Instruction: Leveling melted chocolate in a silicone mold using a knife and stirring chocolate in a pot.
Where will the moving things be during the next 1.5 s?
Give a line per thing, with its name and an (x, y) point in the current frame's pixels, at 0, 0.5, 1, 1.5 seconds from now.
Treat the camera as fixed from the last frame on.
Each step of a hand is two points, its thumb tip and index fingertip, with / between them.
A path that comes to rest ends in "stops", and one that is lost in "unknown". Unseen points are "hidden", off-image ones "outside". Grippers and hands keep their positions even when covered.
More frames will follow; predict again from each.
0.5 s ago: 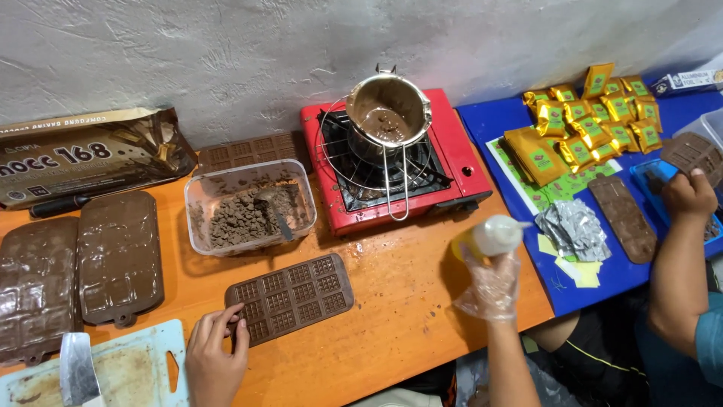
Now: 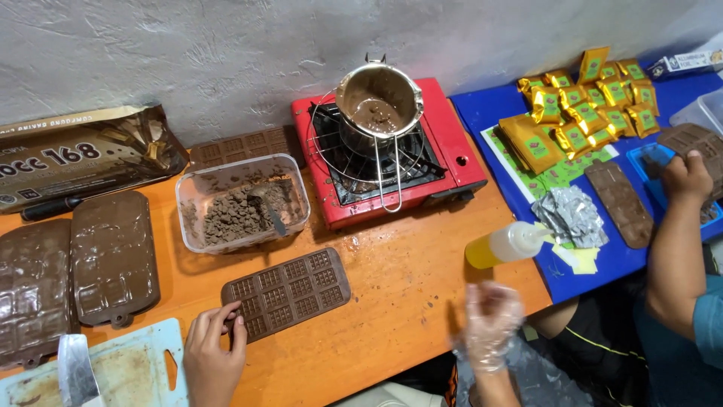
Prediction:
right hand: (469, 280)/(487, 283) (458, 205)/(463, 196) (447, 210)/(463, 201) (452, 208)/(463, 199)

